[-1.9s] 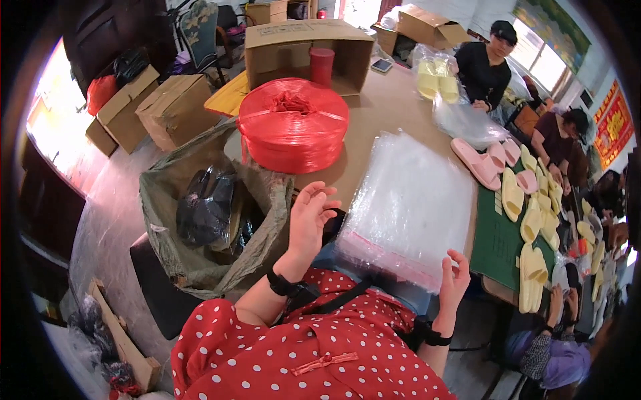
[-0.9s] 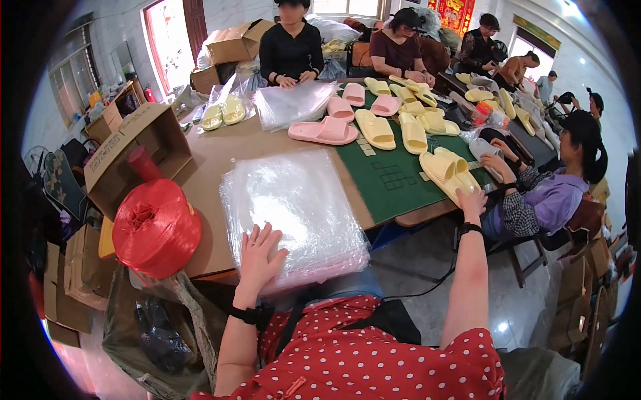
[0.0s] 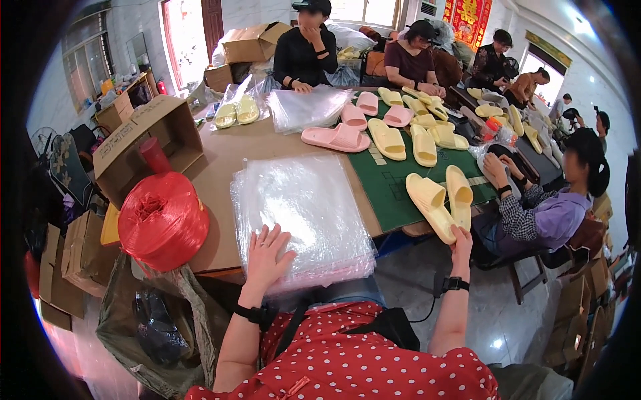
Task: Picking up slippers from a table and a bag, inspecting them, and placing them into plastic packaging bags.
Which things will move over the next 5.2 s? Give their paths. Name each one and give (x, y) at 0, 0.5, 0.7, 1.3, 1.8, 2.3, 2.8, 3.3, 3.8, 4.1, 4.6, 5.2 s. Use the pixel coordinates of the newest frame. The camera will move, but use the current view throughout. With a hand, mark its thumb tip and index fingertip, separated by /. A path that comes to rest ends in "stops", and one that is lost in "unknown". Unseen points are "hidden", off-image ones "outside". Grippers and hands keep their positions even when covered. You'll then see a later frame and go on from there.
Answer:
pair of yellow slippers: (443, 203) (426, 177) (367, 177) (303, 213) (302, 216) (300, 215) (307, 224) stops
right hand: (454, 225)/(457, 225) (446, 213)/(453, 204) (398, 213)/(404, 198) (327, 257)/(333, 232) (312, 228)/(321, 216) (296, 212)/(311, 211) (306, 222)/(317, 222) stops

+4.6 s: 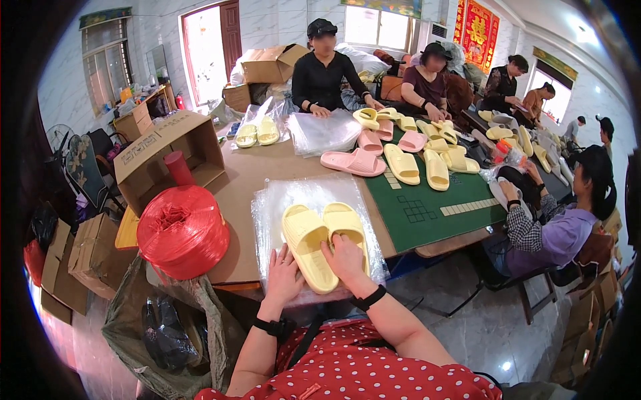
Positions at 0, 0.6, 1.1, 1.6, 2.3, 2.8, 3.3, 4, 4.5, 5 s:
pair of yellow slippers: (324, 243) (324, 243) (356, 242) (396, 250) (385, 256) (349, 279) (346, 283) (327, 236) (313, 220) (308, 221)
clear plastic bag: hidden hidden hidden hidden (311, 240) (307, 233) (310, 223) (322, 238) (316, 235) (314, 235)
left hand: (305, 271)/(304, 252) (304, 277)/(301, 252) (315, 284)/(305, 254) (326, 285)/(321, 260) (316, 272)/(315, 259) (307, 253)/(308, 249) (310, 239)/(311, 234) (337, 277)/(346, 270) (300, 279)/(285, 247) (278, 283)/(276, 257)
right hand: (323, 244)/(333, 243) (322, 241)/(335, 242) (362, 240)/(371, 250) (404, 250)/(407, 255) (393, 258)/(395, 259) (363, 281)/(366, 276) (358, 286)/(370, 288) (332, 245)/(336, 245) (315, 253)/(323, 226) (329, 258)/(341, 234)

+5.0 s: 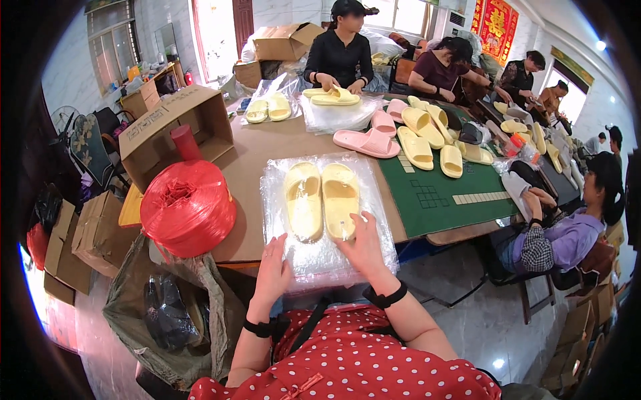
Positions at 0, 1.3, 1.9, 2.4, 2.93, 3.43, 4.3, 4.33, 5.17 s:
left hand: (284, 263)/(284, 236) (284, 258)/(279, 234) (272, 263)/(273, 246) (275, 268)/(285, 249) (274, 246)/(278, 253) (279, 239)/(271, 228) (309, 243)/(306, 225) stops
right hand: (338, 239)/(352, 215) (344, 266)/(344, 256) (390, 244)/(385, 233) (384, 254)/(378, 246) (391, 235)/(389, 239) (362, 236)/(367, 218) (332, 252)/(337, 228) (334, 251)/(340, 227) (346, 250)/(357, 225)

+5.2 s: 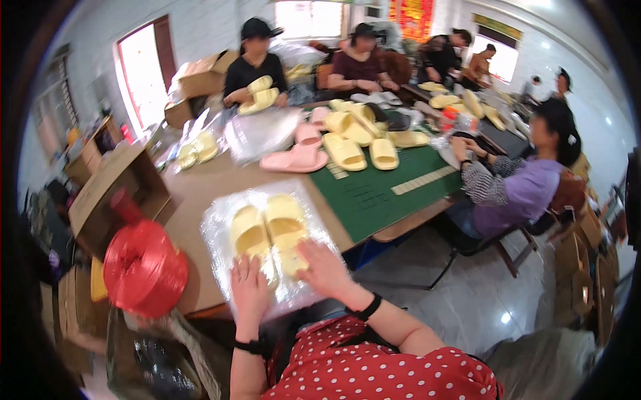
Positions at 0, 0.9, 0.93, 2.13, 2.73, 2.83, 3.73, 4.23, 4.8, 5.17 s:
pair of yellow slippers: (270, 236) (270, 236) (270, 236) (272, 238) (267, 232) (263, 231) (273, 239) (276, 244) (262, 248) (262, 238)
clear plastic bag: (273, 241) (269, 245) (270, 245) (272, 241) (268, 234) (265, 232) (271, 241) (276, 246) (262, 249) (263, 239)
left hand: (260, 276)/(255, 260) (262, 276)/(256, 260) (262, 276)/(256, 260) (263, 272)/(242, 261) (270, 278)/(240, 252) (267, 283)/(238, 255) (264, 299)/(253, 274) (274, 297)/(262, 276) (275, 300)/(265, 278) (271, 291)/(261, 271)
right hand: (296, 273)/(299, 247) (296, 271)/(298, 246) (296, 271)/(298, 246) (301, 269)/(302, 245) (302, 271)/(306, 240) (305, 267)/(318, 231) (313, 276)/(315, 253) (308, 274)/(312, 261) (298, 289)/(301, 263) (297, 283)/(300, 256)

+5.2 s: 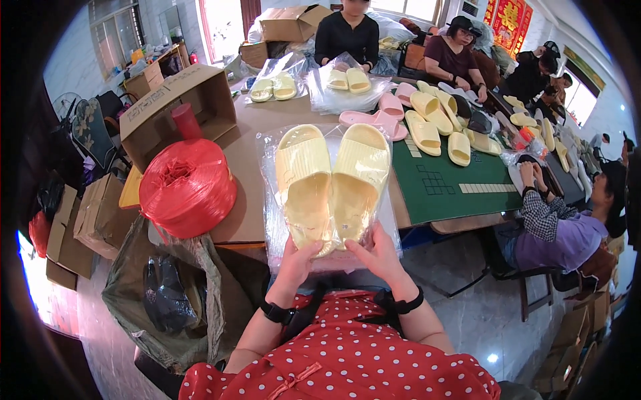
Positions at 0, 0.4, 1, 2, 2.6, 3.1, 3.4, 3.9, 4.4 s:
pair of yellow slippers: (332, 187) (333, 196) (339, 192) (354, 193) (331, 199) (337, 196) (337, 196) (335, 198) (345, 200)
clear plastic bag: (329, 189) (330, 196) (335, 193) (350, 193) (329, 199) (335, 195) (335, 195) (332, 197) (341, 199)
left hand: (318, 244)/(314, 221) (311, 226)/(305, 213) (164, 252)/(160, 252) unknown
right hand: (348, 244)/(359, 218) (358, 228)/(378, 203) (365, 223)/(375, 205) (376, 227)/(385, 212) (357, 231)/(376, 210) (358, 229)/(379, 209) (359, 228)/(378, 208) (358, 230)/(377, 210) (370, 230)/(378, 216)

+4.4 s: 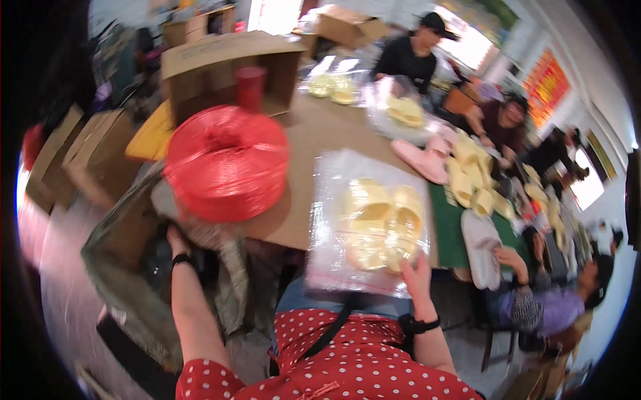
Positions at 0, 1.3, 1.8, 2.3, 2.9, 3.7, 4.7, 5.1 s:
pair of yellow slippers: (383, 225) (390, 217) (389, 219) (383, 221) (386, 217) (387, 219) (401, 213) (395, 218)
clear plastic bag: (380, 223) (386, 217) (386, 219) (380, 220) (384, 215) (384, 219) (396, 214) (391, 219)
green woven sack: (160, 262) (177, 275) (176, 275) (180, 285) stops
left hand: (159, 216)/(168, 210) (246, 278)/(247, 283) (232, 306)/(232, 310) (207, 264)/(193, 249) (365, 257)/(369, 233) (356, 252)/(336, 226) (363, 263)/(358, 240) (371, 267)/(365, 243)
right hand: (400, 261)/(408, 249) (411, 255)/(420, 243) (411, 256)/(420, 243) (398, 257)/(413, 242) (391, 258)/(409, 243) (397, 262)/(416, 244) (416, 271)/(437, 253) (401, 272)/(423, 253)

